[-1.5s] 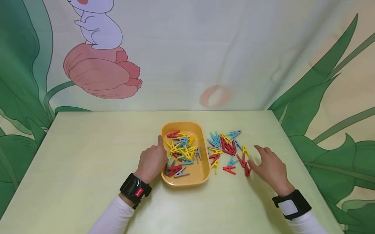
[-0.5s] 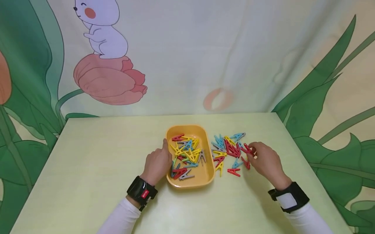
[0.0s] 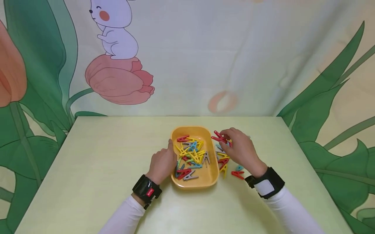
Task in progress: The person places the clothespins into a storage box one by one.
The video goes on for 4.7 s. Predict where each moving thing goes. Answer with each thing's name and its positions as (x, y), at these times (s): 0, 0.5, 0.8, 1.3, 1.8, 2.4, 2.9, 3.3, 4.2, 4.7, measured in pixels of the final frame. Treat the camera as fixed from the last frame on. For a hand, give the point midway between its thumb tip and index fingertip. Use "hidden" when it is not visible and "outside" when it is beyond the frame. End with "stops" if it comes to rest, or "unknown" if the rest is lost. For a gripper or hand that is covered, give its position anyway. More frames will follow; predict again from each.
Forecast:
red clothespin: (219, 137) (205, 138) (206, 157) stops
red clothespin: (251, 166) (251, 166) (251, 166) (251, 166) (252, 165) (254, 165) (240, 145) (209, 138) (182, 147) (182, 147)
right hand: (211, 137) (199, 134) (206, 132) (235, 146) (239, 162) (242, 161) (226, 143) (201, 137) (197, 133) (233, 140)

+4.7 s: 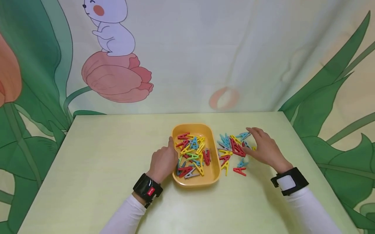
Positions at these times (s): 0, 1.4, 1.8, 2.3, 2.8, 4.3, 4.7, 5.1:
yellow clothespin: (254, 149) (248, 132) (220, 128) (195, 135) (184, 159) stops
gray-blue clothespin: (249, 147) (249, 147) (249, 147) (249, 147) (249, 147) (248, 146) (249, 143) (236, 130)
right hand: (235, 137) (238, 134) (214, 130) (191, 136) (196, 137) (241, 144) (243, 141) (232, 131)

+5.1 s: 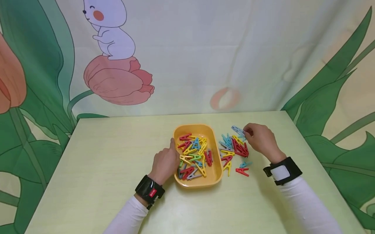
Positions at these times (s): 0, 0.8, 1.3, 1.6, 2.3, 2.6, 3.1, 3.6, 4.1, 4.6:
gray-blue clothespin: (238, 131) (203, 150) (201, 155) stops
light blue clothespin: (245, 164) (245, 164) (245, 164) (245, 164) (245, 164) (244, 165) (235, 154) (211, 147) (196, 167) (196, 167)
right hand: (234, 131) (202, 144) (213, 140) (226, 146) (236, 160) (238, 163) (230, 154) (209, 147) (202, 146) (219, 140)

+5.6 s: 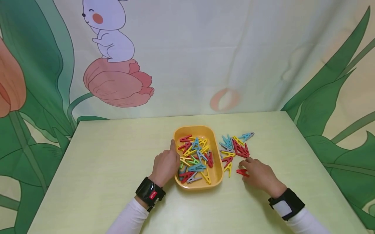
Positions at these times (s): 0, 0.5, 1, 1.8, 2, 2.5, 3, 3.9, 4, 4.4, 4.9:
red clothespin: (242, 172) (240, 161) (212, 151) (206, 167) stops
gray clothespin: (250, 135) (250, 135) (250, 135) (250, 135) (250, 135) (250, 135) (252, 140) (237, 133) (229, 135) (205, 146) (201, 158)
right hand: (231, 168) (228, 159) (203, 149) (201, 143) (210, 135) (235, 134) (240, 138) (224, 133) (217, 134) (196, 144) (200, 139)

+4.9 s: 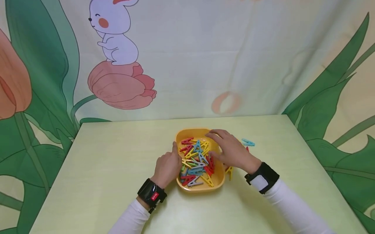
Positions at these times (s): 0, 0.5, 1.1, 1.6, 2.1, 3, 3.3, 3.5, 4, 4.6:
light blue clothespin: (248, 142) (248, 142) (248, 142) (248, 139) (224, 136) (198, 156) stops
right hand: (201, 141) (228, 132) (236, 140) (237, 137) (216, 136) (197, 147) (207, 140) (217, 139) (238, 147) (244, 151)

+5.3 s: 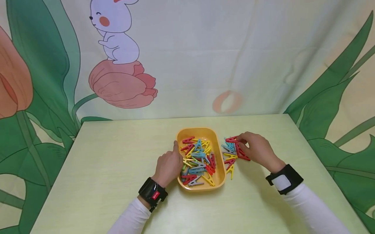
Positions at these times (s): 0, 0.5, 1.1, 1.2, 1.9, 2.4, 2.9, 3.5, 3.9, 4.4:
red clothespin: (232, 140) (208, 147) (190, 169) stops
red clothespin: (243, 155) (243, 155) (243, 155) (243, 155) (243, 155) (243, 154) (245, 155) (224, 145) (202, 152) (196, 163)
right hand: (228, 140) (207, 146) (196, 145) (198, 143) (228, 140) (233, 150) (236, 153) (218, 144) (198, 149) (194, 147)

